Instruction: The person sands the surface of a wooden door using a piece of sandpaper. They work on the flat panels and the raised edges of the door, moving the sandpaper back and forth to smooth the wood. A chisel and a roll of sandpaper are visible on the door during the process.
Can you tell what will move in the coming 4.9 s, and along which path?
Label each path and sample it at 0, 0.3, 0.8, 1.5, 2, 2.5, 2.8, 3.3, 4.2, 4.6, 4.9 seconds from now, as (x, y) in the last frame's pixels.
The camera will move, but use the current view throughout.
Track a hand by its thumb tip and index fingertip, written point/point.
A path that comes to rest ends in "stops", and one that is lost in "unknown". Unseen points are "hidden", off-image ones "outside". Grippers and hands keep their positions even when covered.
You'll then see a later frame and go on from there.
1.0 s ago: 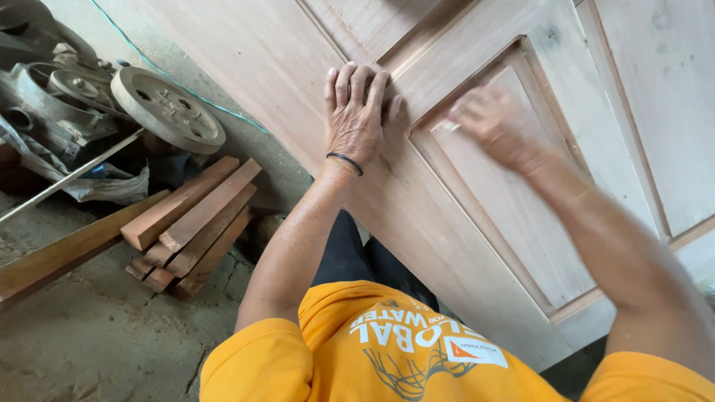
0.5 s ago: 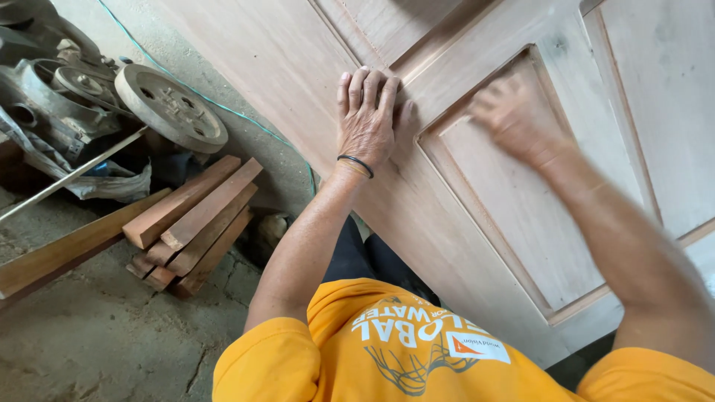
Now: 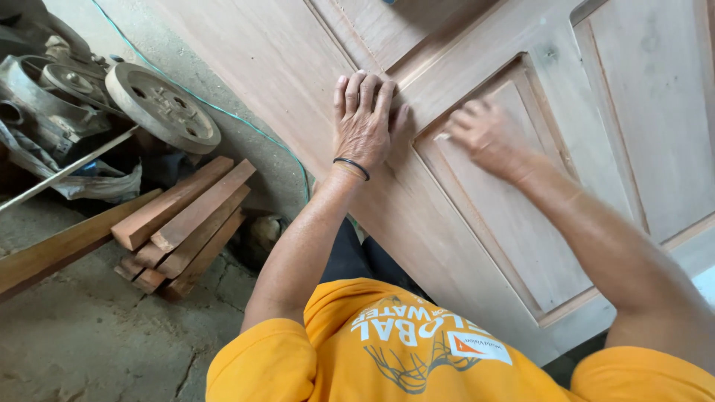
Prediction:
small folded piece of sandpaper: (445, 137) (479, 109) (435, 143) (443, 145) (440, 146) (436, 147) (442, 143) (468, 142) (488, 108) (519, 140) (608, 242)
left hand: (406, 104)/(392, 83) (407, 104)/(392, 85) (407, 105)/(393, 84) (407, 104)/(393, 82) (407, 105)/(394, 83) (406, 117)/(391, 87) (406, 115)/(389, 91) (409, 114)/(391, 92) (408, 111)/(391, 90) (412, 106)/(399, 82) (498, 142)/(512, 122)
right hand: (462, 122)/(456, 123) (491, 106)/(479, 104) (451, 134)/(446, 137) (454, 133)/(447, 128) (449, 151)/(445, 132) (447, 156)/(440, 135) (452, 155)/(445, 136) (472, 144)/(465, 126) (495, 112)/(488, 96) (527, 145)/(528, 129) (612, 246)/(609, 243)

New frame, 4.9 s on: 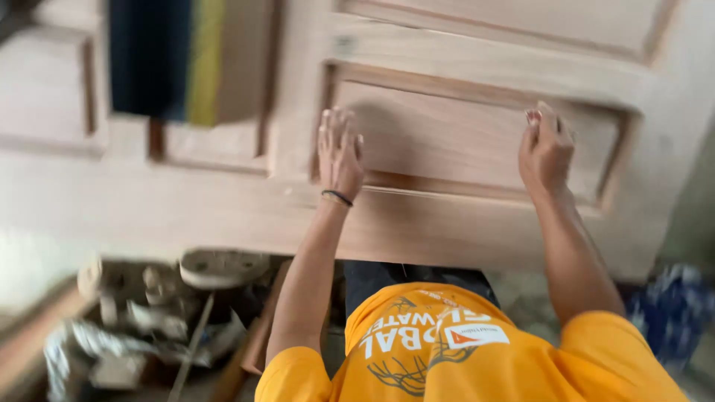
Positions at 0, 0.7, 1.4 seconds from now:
small folded piece of sandpaper: (532, 116) (628, 130) (631, 120)
left hand: (357, 136)/(352, 117) (399, 98)/(375, 67) (404, 92)/(381, 60)
right hand: (536, 116)/(535, 116) (612, 134)/(625, 130) (625, 126)/(618, 123)

